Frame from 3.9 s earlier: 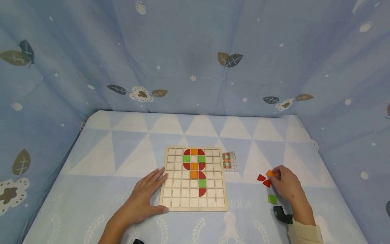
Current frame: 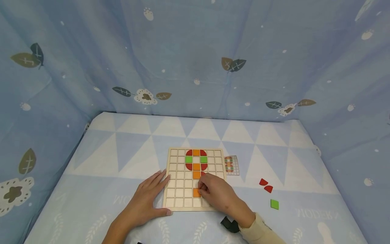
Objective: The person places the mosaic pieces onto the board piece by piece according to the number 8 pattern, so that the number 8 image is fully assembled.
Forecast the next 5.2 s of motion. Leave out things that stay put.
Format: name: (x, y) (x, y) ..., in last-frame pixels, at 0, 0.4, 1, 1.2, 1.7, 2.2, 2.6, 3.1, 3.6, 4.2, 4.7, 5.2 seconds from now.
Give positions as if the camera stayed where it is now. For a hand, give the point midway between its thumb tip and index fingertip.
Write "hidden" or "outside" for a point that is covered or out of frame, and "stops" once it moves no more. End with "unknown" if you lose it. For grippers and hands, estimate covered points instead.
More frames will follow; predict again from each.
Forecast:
red quarter-circle tile: (263, 182) (263, 182) (262, 180) (259, 180) (251, 183) (230, 174) (202, 174) (189, 175) stops
right hand: (198, 191) (228, 179) (260, 184) (259, 184) (251, 186) (233, 176) (204, 173) (189, 172) (189, 174) (217, 174) (256, 178) (264, 186)

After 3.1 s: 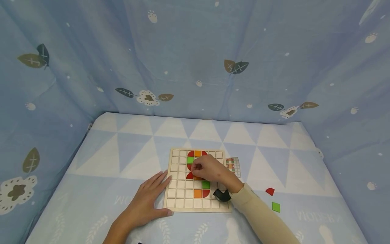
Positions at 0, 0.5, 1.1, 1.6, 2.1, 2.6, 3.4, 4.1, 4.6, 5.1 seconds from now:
green square tile: (276, 207) (276, 207) (276, 207) (276, 207) (276, 207) (276, 207) (275, 205) (276, 203) (266, 205) (256, 208)
right hand: (190, 173) (190, 175) (218, 175) (258, 180) (266, 189) (266, 195) (273, 207) (273, 204) (268, 208) (253, 205)

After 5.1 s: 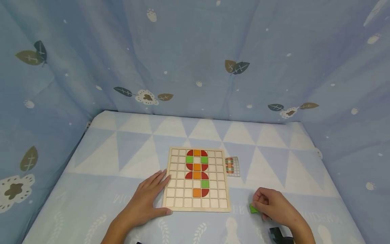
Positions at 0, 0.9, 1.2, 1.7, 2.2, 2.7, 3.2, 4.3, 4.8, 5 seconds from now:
green square tile: (254, 209) (192, 188) (190, 185) stops
right hand: (251, 205) (190, 185) (188, 181) (188, 181) (194, 180) (191, 188) (205, 181) (260, 194) (259, 198) (258, 198)

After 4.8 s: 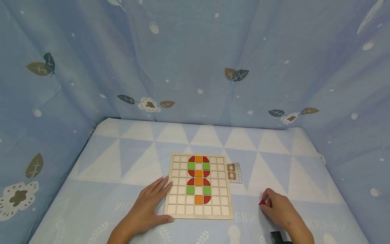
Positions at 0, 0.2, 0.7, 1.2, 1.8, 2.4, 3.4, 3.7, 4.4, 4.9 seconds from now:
red quarter-circle tile: (263, 203) (264, 202) (258, 197) (215, 192) (189, 195) (188, 198) stops
right hand: (260, 204) (260, 204) (255, 200) (212, 196) (189, 198) (188, 199) (189, 199) (205, 195) (247, 179) (254, 178)

